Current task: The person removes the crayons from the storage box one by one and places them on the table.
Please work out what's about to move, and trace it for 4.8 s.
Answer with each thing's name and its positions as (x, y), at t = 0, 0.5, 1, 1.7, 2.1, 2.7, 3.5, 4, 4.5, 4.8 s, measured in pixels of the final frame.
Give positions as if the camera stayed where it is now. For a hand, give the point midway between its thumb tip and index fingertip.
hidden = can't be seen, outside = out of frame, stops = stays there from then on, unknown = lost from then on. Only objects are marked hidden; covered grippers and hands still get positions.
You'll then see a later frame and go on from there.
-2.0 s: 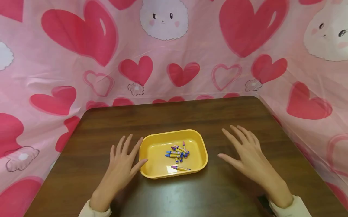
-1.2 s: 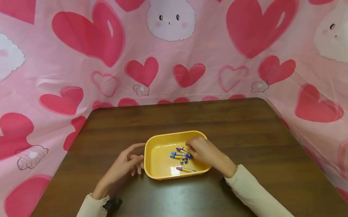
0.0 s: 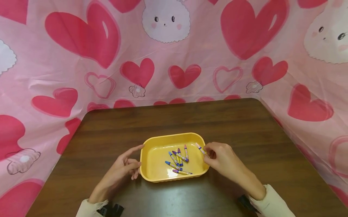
peach crayon: (201, 149) (218, 150) (219, 160) stops
right hand: (205, 156) (220, 154) (220, 164) (220, 164) (228, 151) (220, 145) (189, 140) (181, 146) (181, 158) (182, 159)

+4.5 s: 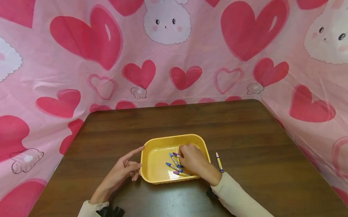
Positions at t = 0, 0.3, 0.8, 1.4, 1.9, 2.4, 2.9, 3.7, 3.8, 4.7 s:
purple crayon: (179, 157) (179, 157) (180, 156) (183, 148) (186, 145) (191, 145) (200, 146) (218, 149) (220, 149) (224, 162)
right hand: (181, 159) (183, 160) (183, 159) (182, 151) (186, 148) (193, 149) (201, 150) (221, 152) (223, 152) (225, 162)

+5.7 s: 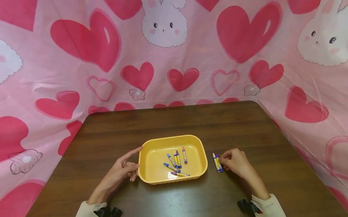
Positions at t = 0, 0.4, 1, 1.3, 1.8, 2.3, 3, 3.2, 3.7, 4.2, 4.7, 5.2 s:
pink crayon: (184, 156) (184, 156) (184, 156) (184, 156) (184, 156) (183, 155) (182, 157) (182, 157) (182, 153) (182, 151) (190, 151) (201, 149)
right hand: (221, 162) (219, 154) (197, 147) (190, 148) (189, 156) (187, 157) (187, 160) (187, 159) (182, 156) (183, 155) (191, 155) (202, 153)

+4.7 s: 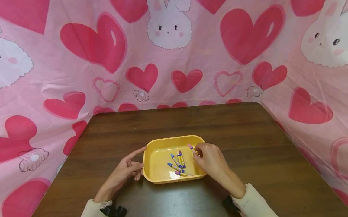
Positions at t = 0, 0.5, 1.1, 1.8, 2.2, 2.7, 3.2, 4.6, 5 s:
pink crayon: (194, 151) (205, 149) (218, 147) (225, 155) (225, 161) (225, 162) (224, 161) hidden hidden
right hand: (195, 155) (206, 153) (221, 151) (227, 158) (226, 164) (226, 165) (226, 164) (207, 147) (193, 147)

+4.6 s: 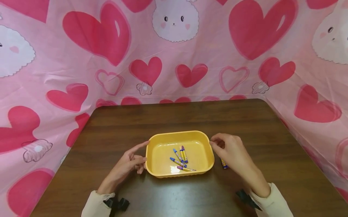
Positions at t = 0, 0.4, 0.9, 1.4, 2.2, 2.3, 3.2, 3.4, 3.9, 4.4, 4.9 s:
light blue crayon: (178, 156) (178, 156) (178, 156) (177, 154) (178, 155) (177, 155) (179, 148) (179, 147) (187, 143) (201, 144) (215, 144)
right hand: (211, 144) (196, 143) (181, 149) (181, 159) (180, 160) (180, 160) (182, 154) (182, 152) (190, 147) (203, 149) (217, 148)

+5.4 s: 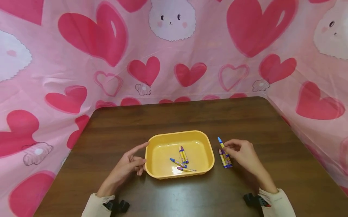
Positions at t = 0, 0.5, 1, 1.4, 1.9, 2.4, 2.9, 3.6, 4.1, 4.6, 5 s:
light blue crayon: (223, 146) (230, 152) (230, 156) stops
right hand: (225, 149) (232, 155) (232, 159) (232, 160) (232, 161) (233, 155) (219, 145) (185, 148) (184, 154) (186, 157) (187, 158)

